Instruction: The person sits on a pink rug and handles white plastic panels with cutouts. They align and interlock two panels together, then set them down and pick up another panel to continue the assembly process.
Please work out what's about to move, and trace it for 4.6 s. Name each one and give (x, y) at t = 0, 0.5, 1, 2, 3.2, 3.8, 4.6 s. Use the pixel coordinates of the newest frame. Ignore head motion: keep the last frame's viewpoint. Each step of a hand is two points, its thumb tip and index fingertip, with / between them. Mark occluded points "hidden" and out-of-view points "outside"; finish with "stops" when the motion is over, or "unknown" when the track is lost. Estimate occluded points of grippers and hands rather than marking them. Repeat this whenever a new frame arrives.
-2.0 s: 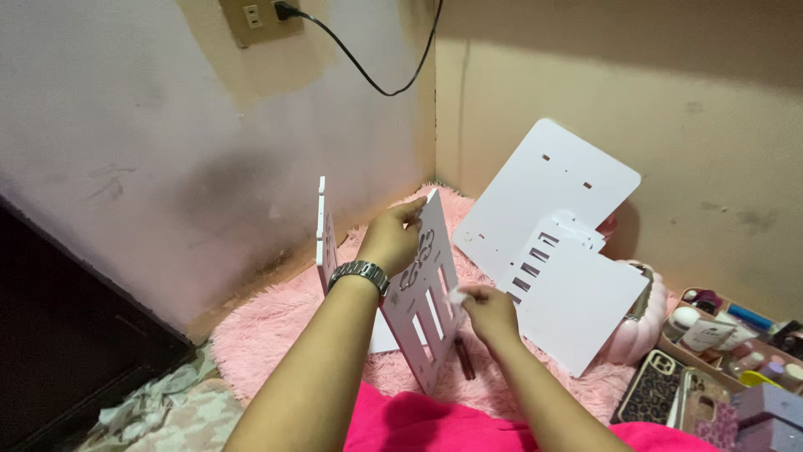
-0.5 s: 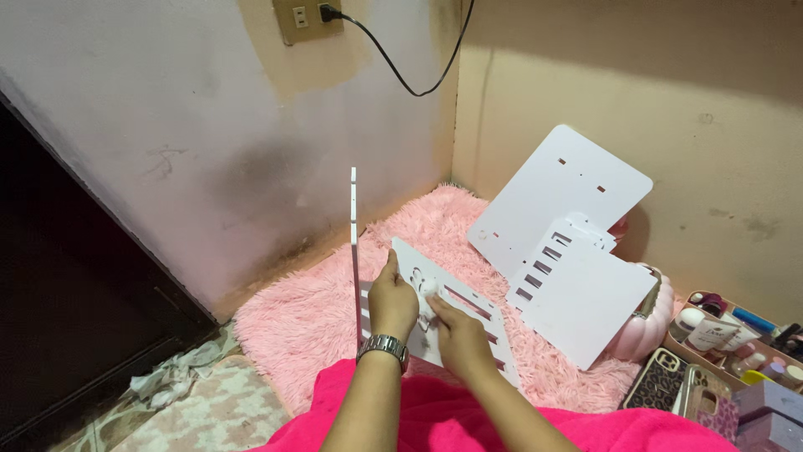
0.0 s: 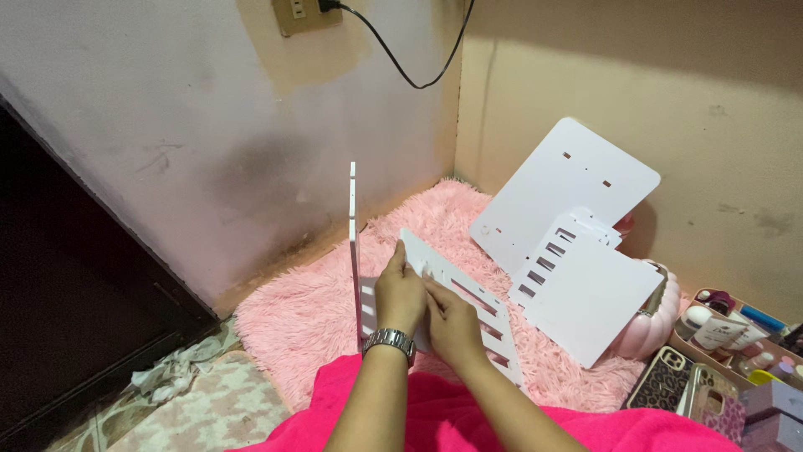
white slotted panel with ornate cutout: (454, 308) (450, 304) (452, 298) (453, 296) (444, 301) (430, 307) (435, 309)
small white wipe: (427, 275) (430, 265) (447, 298) (449, 288) (429, 296) hidden hidden
left hand: (406, 265)/(400, 242) (414, 253)/(405, 236) (421, 245)/(410, 228) (428, 234)/(420, 233) (409, 241)/(409, 242) (395, 250)/(402, 246) (423, 243)/(427, 238)
right hand: (429, 296)/(423, 279) (437, 265)/(432, 250) (454, 309)/(448, 289) (458, 293)/(452, 277) (435, 296)/(428, 277) (425, 293)/(424, 278) (433, 293)/(431, 276)

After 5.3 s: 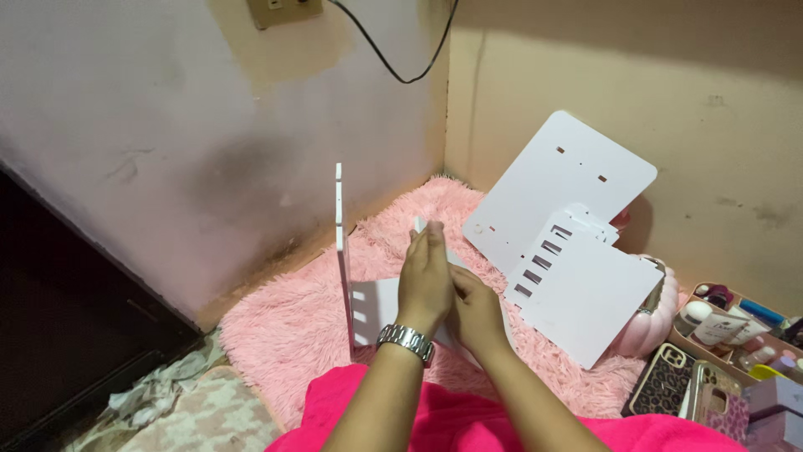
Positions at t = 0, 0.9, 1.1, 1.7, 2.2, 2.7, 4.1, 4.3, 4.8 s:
white slotted panel with ornate cutout: (454, 299) (471, 295) (466, 293) (451, 318) (438, 331) (435, 337) (436, 337) (437, 337) (435, 331)
small white wipe: hidden hidden (450, 267) (429, 308) (433, 324) hidden (465, 339) (437, 331) (435, 316)
left hand: (433, 226)/(436, 227) (445, 223)/(449, 223) (438, 225)/(443, 226) (404, 264)/(415, 256) (407, 282)/(402, 274) (405, 296)/(397, 285) (401, 288)/(401, 282) (403, 286)/(402, 280) (405, 283)/(406, 279)
right hand: (442, 285)/(439, 265) (441, 284)/(435, 261) (449, 279)/(442, 269) (439, 329)/(429, 310) (446, 339)/(436, 331) (427, 360)/(409, 339) (475, 363)/(459, 338) (452, 356)/(434, 330) (456, 341)/(437, 312)

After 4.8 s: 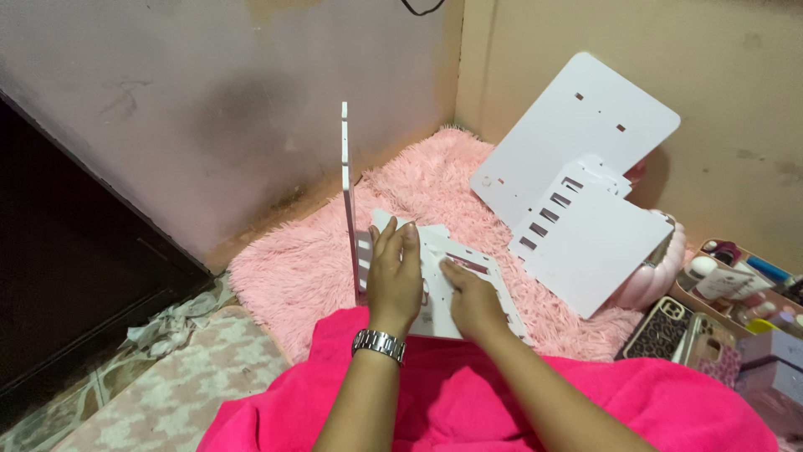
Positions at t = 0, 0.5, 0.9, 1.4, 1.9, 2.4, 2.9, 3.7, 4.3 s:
white slotted panel with ornate cutout: (440, 280) (445, 265) (445, 265) (446, 265) (448, 265) (455, 266) (452, 264) (444, 265) (443, 262)
small white wipe: (440, 267) (444, 259) (447, 252) (455, 258) (464, 263) (445, 257) (486, 281) (443, 258) hidden
left hand: (411, 230)/(413, 228) (430, 211)/(429, 210) (429, 209)/(429, 209) (432, 208)/(430, 209) (432, 209)/(432, 209) (435, 208)/(434, 209) (435, 208)/(432, 210) stops
right hand: (461, 293)/(442, 264) (443, 263)/(428, 239) (460, 268)/(446, 241) (445, 272)/(428, 246) (478, 296)/(461, 269) (457, 294)/(443, 268) (491, 303)/(481, 284) (468, 291)/(447, 258) (432, 264)/(421, 243)

